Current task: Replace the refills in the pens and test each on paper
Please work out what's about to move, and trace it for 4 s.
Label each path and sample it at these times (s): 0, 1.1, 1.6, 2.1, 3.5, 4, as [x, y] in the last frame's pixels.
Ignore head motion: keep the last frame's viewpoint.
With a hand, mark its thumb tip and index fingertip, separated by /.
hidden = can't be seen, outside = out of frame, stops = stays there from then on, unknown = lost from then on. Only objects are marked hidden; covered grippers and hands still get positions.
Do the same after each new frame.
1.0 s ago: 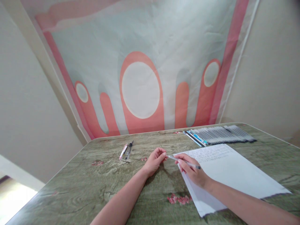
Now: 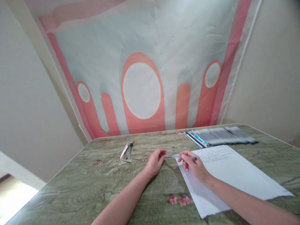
clear grey pen: [180, 157] [179, 160] [179, 159] [172, 167] [177, 154] [191, 140]
left hand: [165, 157]/[167, 152] [171, 161]/[172, 161] [171, 160]/[171, 158] [160, 148]/[168, 160] [153, 143]/[161, 144] [139, 146]/[138, 142]
right hand: [182, 155]/[181, 157] [183, 155]/[175, 158] [182, 156]/[174, 158] [179, 165]/[173, 170] [183, 159]/[183, 161] [196, 142]/[198, 144]

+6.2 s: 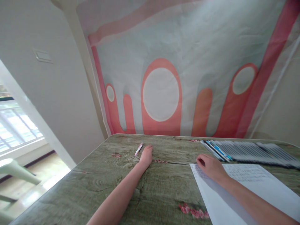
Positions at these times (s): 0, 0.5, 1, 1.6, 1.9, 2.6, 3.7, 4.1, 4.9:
clear pen with black grip: hidden [154, 162] [159, 159] [154, 169] [167, 160] [186, 176] [186, 176] [186, 176] [190, 169]
thin clear refill: hidden hidden hidden hidden hidden [191, 170] [200, 158] [200, 158] hidden
left hand: [151, 154]/[155, 148] [164, 165]/[170, 159] [161, 160]/[160, 155] [154, 167]/[155, 166] [170, 161]/[171, 157] [192, 175]/[192, 171] [192, 177]/[195, 174] [192, 178]/[195, 174] [171, 160]/[173, 159]
right hand: [199, 161]/[199, 163] [200, 161]/[199, 162] [200, 160]/[199, 162] [200, 160]/[200, 162] [197, 159]/[196, 161] [198, 156]/[195, 158] [209, 148]/[207, 150] [207, 149]/[206, 151] [194, 160]/[192, 162]

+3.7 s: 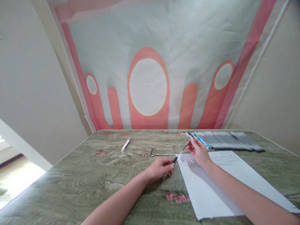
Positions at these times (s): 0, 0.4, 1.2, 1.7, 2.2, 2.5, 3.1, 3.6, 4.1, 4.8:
clear pen with black grip: [170, 168] [170, 168] [174, 161] [177, 162] [181, 164] [184, 163] [183, 163] [183, 162] [182, 160] [179, 156]
left hand: [176, 168]/[179, 165] [176, 169]/[179, 164] [157, 154]/[159, 153] [154, 157]/[153, 157] [164, 151]/[165, 150] [164, 144]/[165, 144] [168, 145]/[169, 147] [170, 148]/[172, 150] stops
right hand: [192, 140]/[190, 141] [190, 141]/[189, 143] [178, 152]/[176, 154] [177, 152]/[176, 153] [176, 155]/[174, 155] [176, 155]/[175, 157] [175, 156]/[175, 159] [175, 154]/[177, 156] stops

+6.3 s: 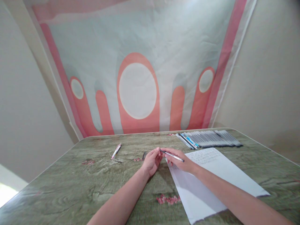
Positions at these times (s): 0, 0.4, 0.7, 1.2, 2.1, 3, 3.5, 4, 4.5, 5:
clear pen with black grip: [172, 156] [210, 131] [233, 148] [236, 151] [234, 151] [243, 151] [200, 160] [173, 172] stops
clear cap with black clip: [143, 156] [143, 156] [143, 156] [143, 156] [143, 156] [145, 154] [146, 153] [158, 150] [162, 154] [165, 154]
left hand: [159, 148]/[160, 150] [177, 172]/[175, 159] [177, 174]/[174, 159] [178, 176]/[173, 159] [178, 176]/[174, 159] [160, 156]/[160, 150] [148, 157]/[147, 153] [157, 149]/[156, 148] [162, 152]/[161, 151] [165, 152]/[164, 152]
right hand: [167, 156]/[163, 148] [198, 132]/[196, 133] [217, 149]/[215, 150] [224, 153]/[224, 156] [223, 154]/[223, 156] [226, 151]/[227, 153] [190, 157]/[187, 154] [171, 175]/[165, 167] [172, 172]/[165, 164] [173, 171]/[166, 166]

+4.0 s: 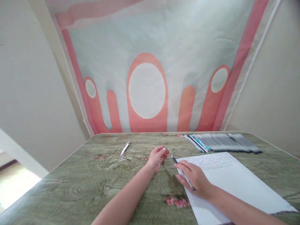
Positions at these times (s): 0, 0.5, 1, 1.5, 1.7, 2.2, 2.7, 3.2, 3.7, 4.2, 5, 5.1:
clear pen with black grip: [183, 173] [183, 171] [184, 171] [184, 173] [184, 173] [176, 160] [172, 156] [187, 142] [185, 143] stops
clear cap with black clip: [166, 150] [171, 154] [174, 155] [175, 157] [175, 158] [167, 147] [166, 146] hidden hidden hidden hidden hidden
left hand: [166, 149]/[165, 148] [171, 153]/[169, 151] [174, 152]/[173, 152] [174, 153]/[173, 153] [175, 154]/[173, 153] [172, 152]/[167, 145] [166, 148]/[160, 141] [133, 144]/[131, 139] [128, 150]/[128, 144] [128, 151]/[128, 149] [128, 152]/[128, 152] [128, 151]/[128, 152]
right hand: [180, 176]/[175, 167] [181, 173]/[174, 165] [182, 172]/[175, 167] [183, 172]/[175, 168] [183, 173]/[175, 168] [184, 167]/[176, 159] [177, 159]/[177, 156] [193, 146]/[193, 146] [191, 145]/[192, 143] [181, 155]/[179, 153] stops

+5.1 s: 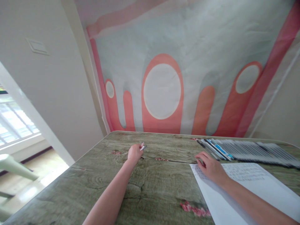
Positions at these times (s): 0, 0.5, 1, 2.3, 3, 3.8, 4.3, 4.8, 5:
pink and white pen barrel: [142, 149] [142, 148] [147, 149] [167, 149] [166, 147] [169, 151] [170, 152] [173, 152] [170, 148]
black refill: hidden hidden hidden [177, 160] [178, 163] [185, 148] [186, 150] [182, 149] [175, 141]
left hand: [143, 148]/[142, 150] [143, 148]/[142, 150] [145, 151]/[146, 152] [169, 148]/[170, 149] [167, 146]/[169, 147] [172, 151]/[171, 148] [173, 153]/[173, 150] [175, 154]/[175, 151] [172, 150]/[172, 147]
right hand: [199, 161]/[196, 158] [199, 160]/[196, 159] [200, 160]/[196, 159] [199, 161]/[196, 159] [184, 161]/[184, 162] [192, 150]/[192, 150] [193, 150]/[193, 151] [186, 151]/[185, 148] [186, 154]/[183, 148]

